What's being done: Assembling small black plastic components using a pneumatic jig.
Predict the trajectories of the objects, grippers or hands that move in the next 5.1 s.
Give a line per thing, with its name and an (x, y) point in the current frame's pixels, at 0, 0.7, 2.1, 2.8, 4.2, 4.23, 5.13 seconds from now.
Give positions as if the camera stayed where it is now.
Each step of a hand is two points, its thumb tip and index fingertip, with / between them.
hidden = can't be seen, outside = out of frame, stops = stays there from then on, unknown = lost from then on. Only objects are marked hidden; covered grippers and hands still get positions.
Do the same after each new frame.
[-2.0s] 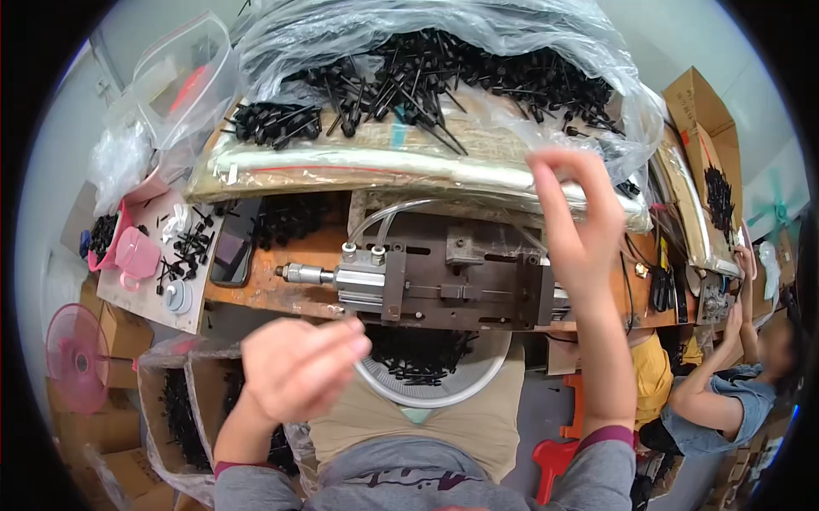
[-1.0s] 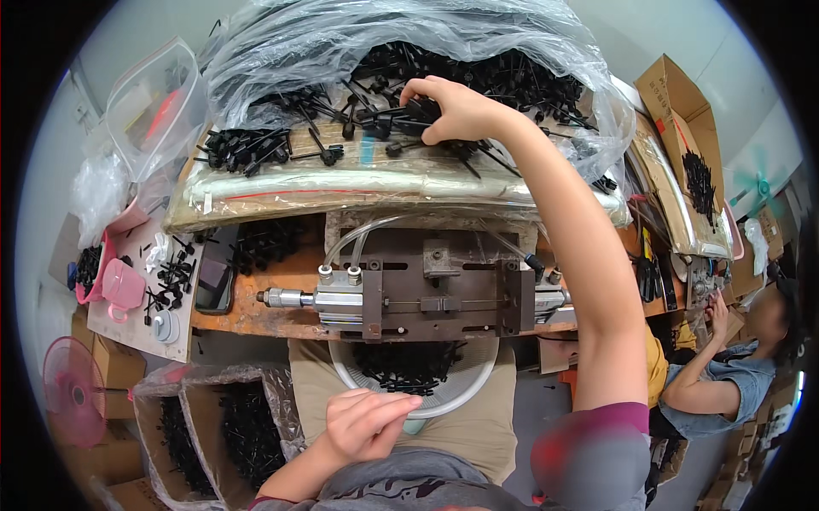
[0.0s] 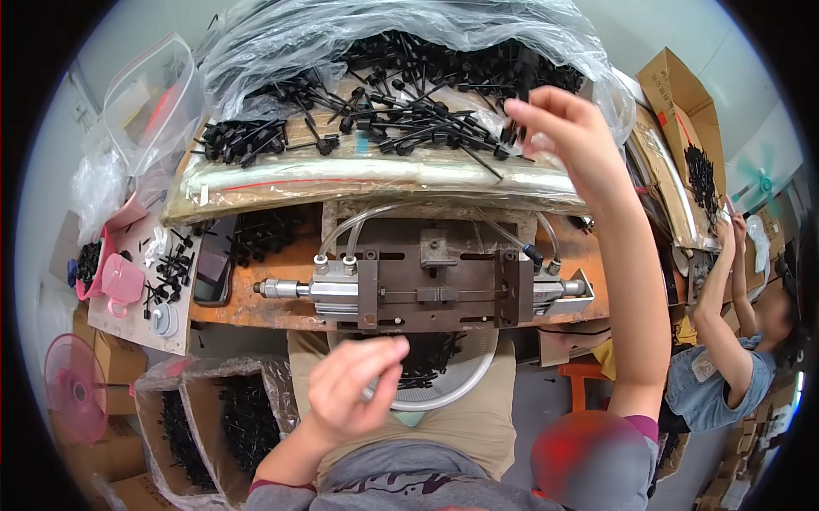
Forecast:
black plastic stem with cap: (514, 130) (436, 294) hidden hidden hidden hidden hidden
black plastic stem with cap: (522, 133) (558, 290) (436, 288) (437, 301) hidden hidden hidden
bunch of black plastic stems: hidden hidden hidden hidden (513, 134) (510, 134) (478, 329)
left hand: (394, 365)/(401, 346) (428, 356)/(434, 337) (413, 360)/(406, 336) (410, 144)/(401, 128) (437, 357)/(435, 339) (437, 356)/(435, 338) (455, 366)/(450, 342)
right hand: (505, 110)/(511, 120) (517, 306)/(508, 304) (449, 353)/(443, 331) (447, 349)/(456, 328) (507, 147)/(501, 127) (508, 148)/(501, 128) (468, 360)/(462, 344)

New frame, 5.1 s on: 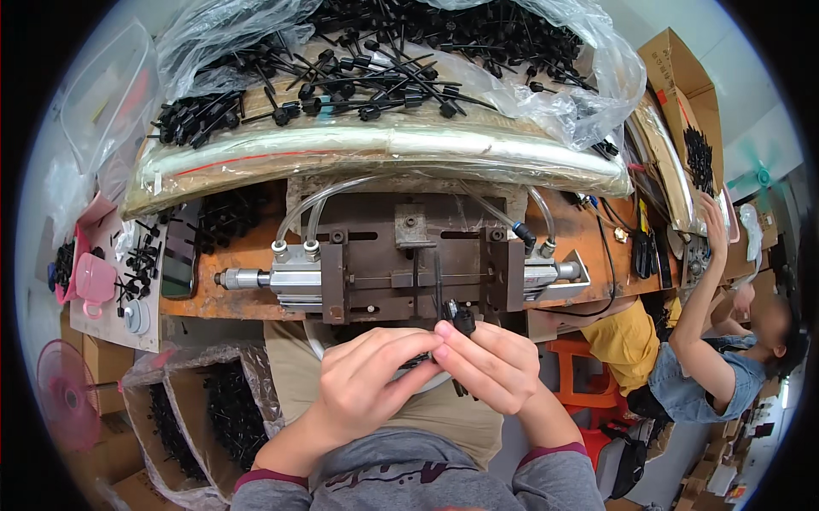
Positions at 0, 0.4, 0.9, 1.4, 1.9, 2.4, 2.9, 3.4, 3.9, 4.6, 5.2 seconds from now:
bunch of black plastic stems: (461, 322) (527, 348) (507, 342) (487, 324) (498, 362) (475, 349) (478, 338) (482, 336) (482, 341) (485, 345) (470, 342)
black plastic stem with cap: (438, 291) (413, 275) (414, 269) (412, 320) hidden hidden hidden hidden hidden hidden hidden
black plastic stem with cap: hidden hidden hidden (440, 318) (413, 269) (414, 291) hidden hidden hidden hidden hidden
black plastic stem with cap: hidden hidden hidden hidden hidden hidden (450, 350) (448, 366) (450, 370) (414, 268) (414, 290)
left hand: (435, 362)/(429, 338) (411, 346)/(415, 324) (413, 339)/(413, 319) (432, 380)/(436, 350) (417, 336)/(418, 318) (422, 369)/(428, 340) (430, 408)/(445, 387) (427, 415)/(435, 392) (423, 412)/(432, 391) (411, 339)/(415, 317) (442, 402)/(452, 376)
right hand: (450, 355)/(442, 340) (477, 338)/(494, 325) (487, 347)/(483, 330) (469, 347)/(464, 322) (478, 360)/(480, 347) (457, 348)/(475, 350) (468, 320)/(448, 321) (467, 327)/(454, 332) (467, 333)/(456, 336) (483, 339)/(472, 342) (456, 346)/(464, 355)

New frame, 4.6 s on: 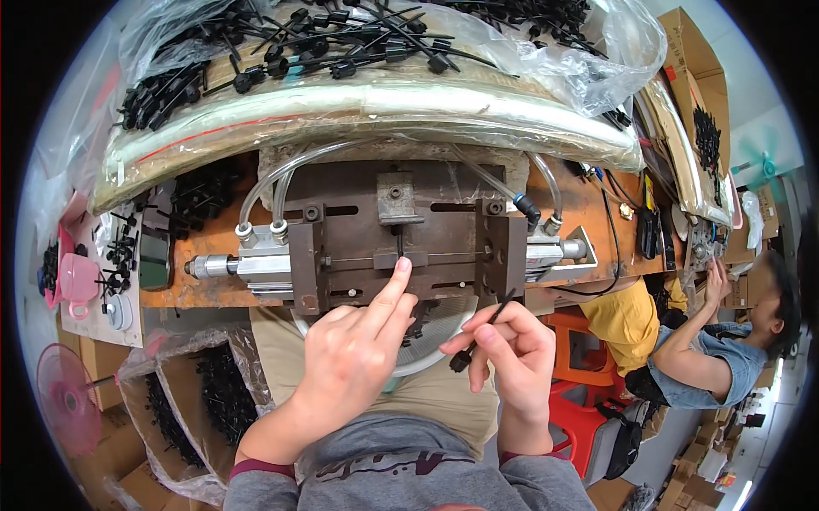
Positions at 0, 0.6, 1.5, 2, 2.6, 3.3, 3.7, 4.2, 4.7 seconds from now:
bunch of black plastic stems: (482, 331) (465, 329) (446, 348) (444, 349) (403, 248) (418, 261) hidden hidden hidden
black plastic stem with cap: (401, 245) (401, 270) hidden hidden hidden hidden hidden hidden hidden
left hand: (400, 324)/(403, 301) (434, 396)/(445, 370) (424, 408)/(430, 386) (422, 407)/(425, 380) (402, 326)/(403, 303) (179, 280)/(186, 289) (174, 223)/(138, 207) (174, 215)/(136, 213) (192, 299)/(130, 279)
right hand: (480, 327)/(467, 330) (450, 334)/(458, 344) (468, 315)/(445, 319) (461, 315)/(445, 325) (448, 344)/(440, 332) (448, 355)/(441, 348) (441, 362)/(434, 356) (424, 361)/(416, 351) (406, 71)/(399, 31)

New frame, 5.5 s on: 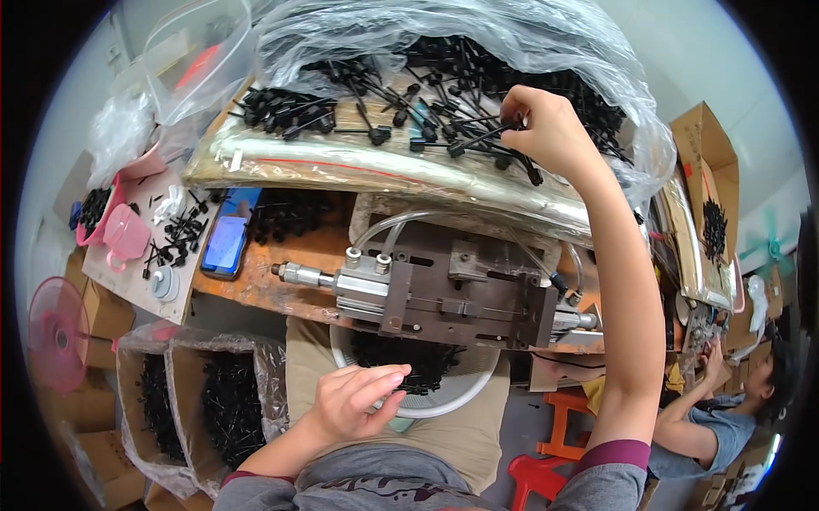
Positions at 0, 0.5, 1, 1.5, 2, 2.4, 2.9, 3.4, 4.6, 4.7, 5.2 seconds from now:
bunch of black plastic stems: (509, 124) (594, 140) (476, 339) (541, 352) (533, 369) (505, 377) (521, 362) (500, 375) (483, 385) (479, 382) (457, 300)
black plastic stem with cap: hidden hidden hidden hidden hidden (485, 382) (459, 303) (457, 299) hidden hidden hidden
left hand: (403, 393)/(399, 376) (411, 383)/(413, 362) (467, 396)/(470, 357) (443, 371)/(456, 350) (443, 361)/(449, 344) (462, 401)/(474, 367) (444, 366)/(449, 347) (445, 365)/(453, 343) (454, 427)/(464, 407) (455, 421)/(465, 401) (446, 361)/(452, 343)
right hand: (507, 136)/(511, 116) (603, 133)/(603, 118) (468, 391)/(477, 370) (526, 355)/(541, 347) (532, 366)/(538, 356) (494, 369)/(509, 363) (507, 369)/(512, 343) (497, 372)/(504, 347) (498, 362)/(490, 362) (491, 365)/(484, 360) (492, 380)/(494, 369)

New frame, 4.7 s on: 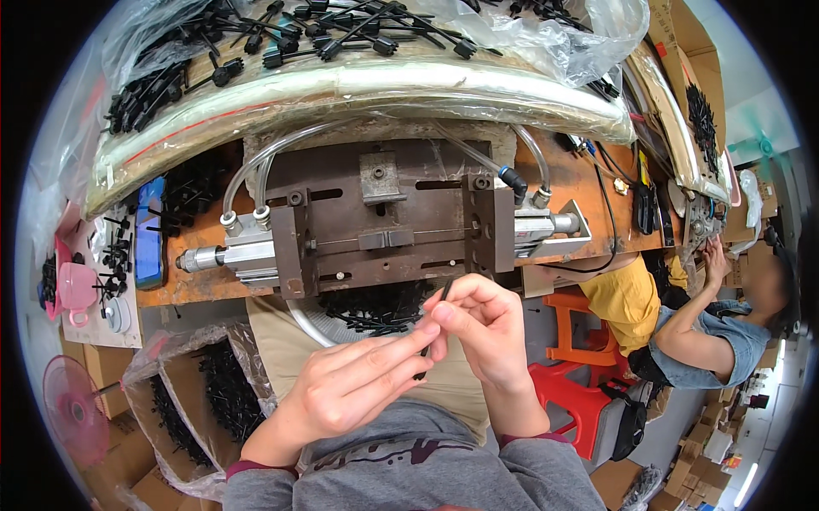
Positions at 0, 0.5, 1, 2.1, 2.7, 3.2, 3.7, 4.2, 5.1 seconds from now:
bunch of black plastic stems: (433, 330) (387, 229) (391, 230) hidden hidden hidden hidden hidden hidden
left hand: (415, 381)/(418, 359) (393, 307)/(392, 285) (394, 308)/(395, 289) (359, 354)/(353, 347) (372, 353)/(380, 345) (367, 362)/(368, 350) (358, 366)/(362, 353) (374, 377)/(371, 361) (383, 374)/(388, 364)
right hand: (442, 306)/(434, 300) (451, 322)/(449, 308) outside (385, 388)/(381, 371) (397, 360)/(418, 369) (385, 341)/(397, 335) (390, 349)/(394, 339) (386, 346)/(382, 336) (390, 50)/outside

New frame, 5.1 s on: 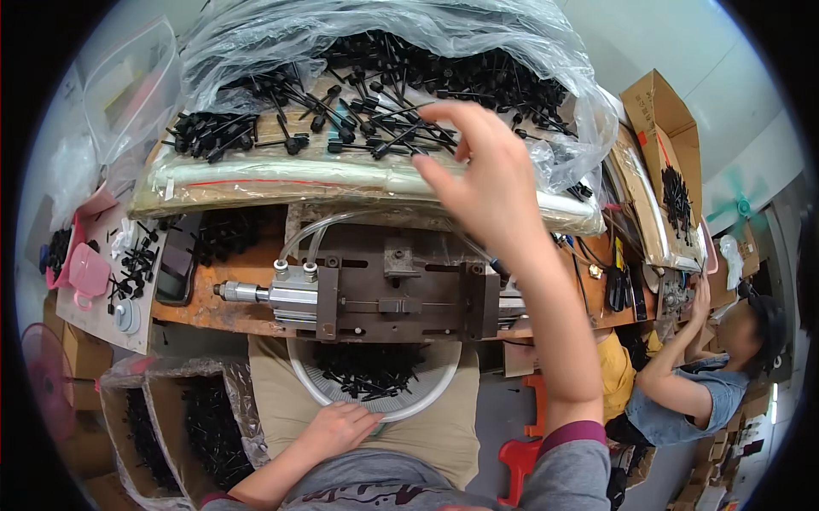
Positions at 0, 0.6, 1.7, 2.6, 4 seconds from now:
bunch of black plastic stems: hidden (392, 125) (417, 130) (517, 70) (521, 322)
left hand: (373, 427)/(380, 418) (369, 424)/(378, 414) (373, 421)/(389, 412) (380, 421)/(395, 408) (404, 416)/(407, 383)
right hand: (427, 160)/(430, 117) (404, 149)/(399, 111) (430, 133)/(423, 118) (491, 75)/(488, 74) (512, 319)/(504, 312)

